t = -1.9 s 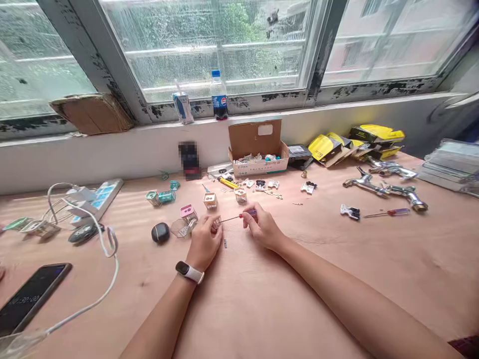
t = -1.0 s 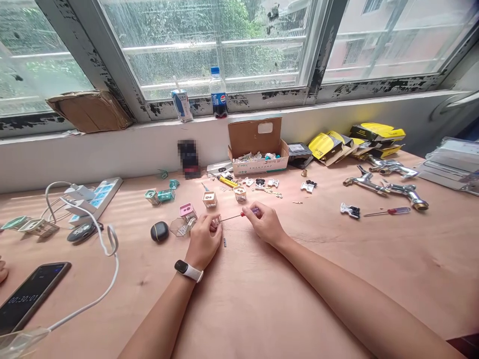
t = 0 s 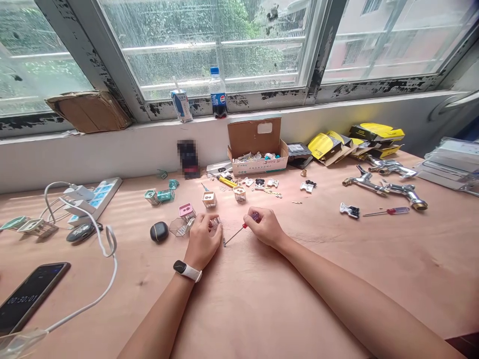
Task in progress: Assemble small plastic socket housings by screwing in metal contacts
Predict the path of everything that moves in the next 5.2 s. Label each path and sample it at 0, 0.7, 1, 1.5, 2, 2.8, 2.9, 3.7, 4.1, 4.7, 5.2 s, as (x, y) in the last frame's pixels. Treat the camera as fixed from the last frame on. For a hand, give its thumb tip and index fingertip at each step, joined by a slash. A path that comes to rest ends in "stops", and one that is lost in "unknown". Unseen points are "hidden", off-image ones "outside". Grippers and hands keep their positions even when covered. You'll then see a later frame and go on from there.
red and purple handled screwdriver: (244, 226) (242, 228) (241, 226) (244, 226) (245, 221) (249, 213) stops
small clear plastic housing: (215, 223) (215, 222) (217, 222) (217, 222) (219, 223) (228, 227) stops
small flat metal contact: (225, 242) (225, 242) (222, 242) (224, 243) (225, 239) hidden hidden hidden hidden hidden (225, 222)
left hand: (220, 224)/(220, 218) (217, 221)/(220, 218) (213, 220)/(219, 218) (215, 222)/(220, 218) (218, 225)/(222, 215) (228, 231)/(229, 216) (229, 232)/(229, 216) (228, 233)/(228, 216) (225, 231)/(228, 216) (225, 228)/(227, 220) (227, 225)/(230, 223)
right hand: (245, 218)/(249, 227) (242, 218)/(245, 229) (241, 216)/(245, 228) (245, 217)/(247, 227) (248, 212)/(249, 223) (253, 203)/(254, 215) (253, 203)/(254, 215) (250, 207)/(252, 217) (252, 206)/(252, 216) (251, 204)/(253, 215) (253, 203)/(256, 214)

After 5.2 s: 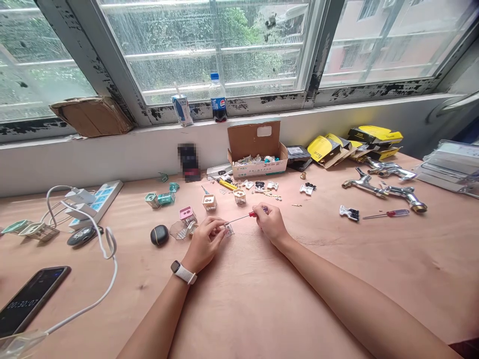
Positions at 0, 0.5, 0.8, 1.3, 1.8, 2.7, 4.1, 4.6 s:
left hand: (227, 228)/(230, 226) (228, 228)/(228, 228) (227, 228)/(226, 230) (227, 228)/(226, 229) (225, 226)/(226, 226) (226, 229)/(227, 228) (219, 222)/(213, 218) (218, 222)/(214, 218)

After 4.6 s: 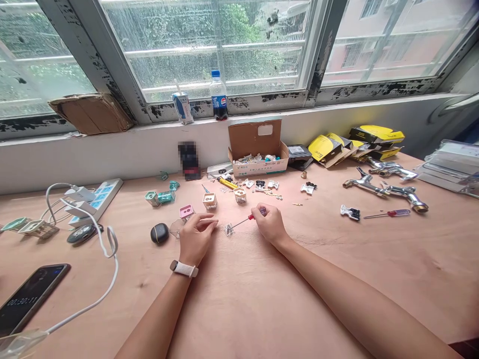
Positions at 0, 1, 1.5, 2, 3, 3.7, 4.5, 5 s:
left hand: (218, 221)/(214, 217) (217, 220)/(212, 214) (218, 220)/(212, 214) (224, 229)/(227, 223) (228, 233)/(226, 229) stops

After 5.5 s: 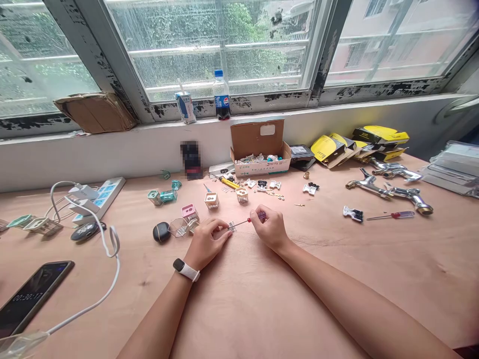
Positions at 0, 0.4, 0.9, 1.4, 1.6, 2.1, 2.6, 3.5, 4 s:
left hand: (230, 231)/(228, 229) (230, 230)/(228, 229) (226, 225)/(226, 225) (226, 225)/(226, 224) stops
right hand: (252, 212)/(255, 222) (251, 213)/(255, 223) (246, 215)/(250, 223) (244, 215)/(253, 224) (245, 215)/(248, 217) (245, 216)/(246, 216) (246, 216)/(247, 215) (246, 213)/(250, 223) (243, 219)/(247, 222)

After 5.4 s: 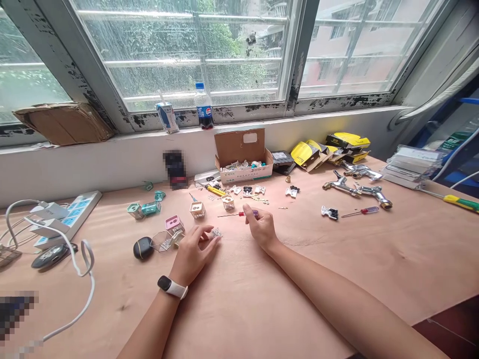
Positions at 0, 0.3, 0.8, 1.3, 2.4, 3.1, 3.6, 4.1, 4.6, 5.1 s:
red and purple handled screwdriver: (239, 213) (237, 215) (237, 217) (236, 218) (235, 216) (233, 219) stops
left hand: (217, 236)/(214, 230) (206, 231)/(208, 225) (212, 233)/(205, 222) (211, 233)/(204, 221) (209, 231)/(207, 224) (199, 234)/(207, 229) (201, 235)/(207, 230) (202, 236)/(209, 238) (213, 236)/(213, 231) (220, 239)/(220, 232)
right hand: (244, 206)/(250, 226) (244, 206)/(247, 226) (242, 207)/(245, 227) (242, 208)/(247, 227) (239, 211)/(244, 225) (233, 218)/(238, 224) (234, 225)/(234, 224) stops

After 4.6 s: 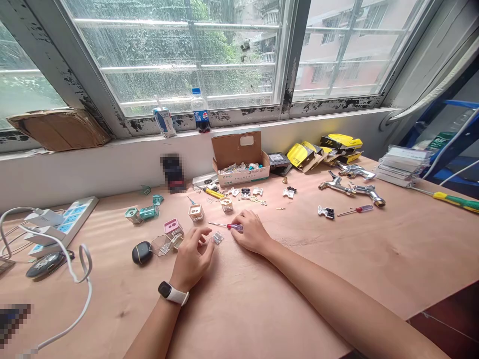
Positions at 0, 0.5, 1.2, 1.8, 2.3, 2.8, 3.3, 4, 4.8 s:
small clear plastic housing: (217, 238) (218, 238) (216, 238) (216, 238) (214, 236) (210, 234) (204, 233) (204, 233) (212, 237)
right hand: (232, 228)/(233, 228) (233, 225)/(233, 225) (232, 229)/(232, 228) (232, 229)/(232, 228) (232, 227)/(233, 227) (231, 224)/(234, 227) (231, 221)/(232, 227) (235, 216)/(235, 224) (232, 227)/(233, 227)

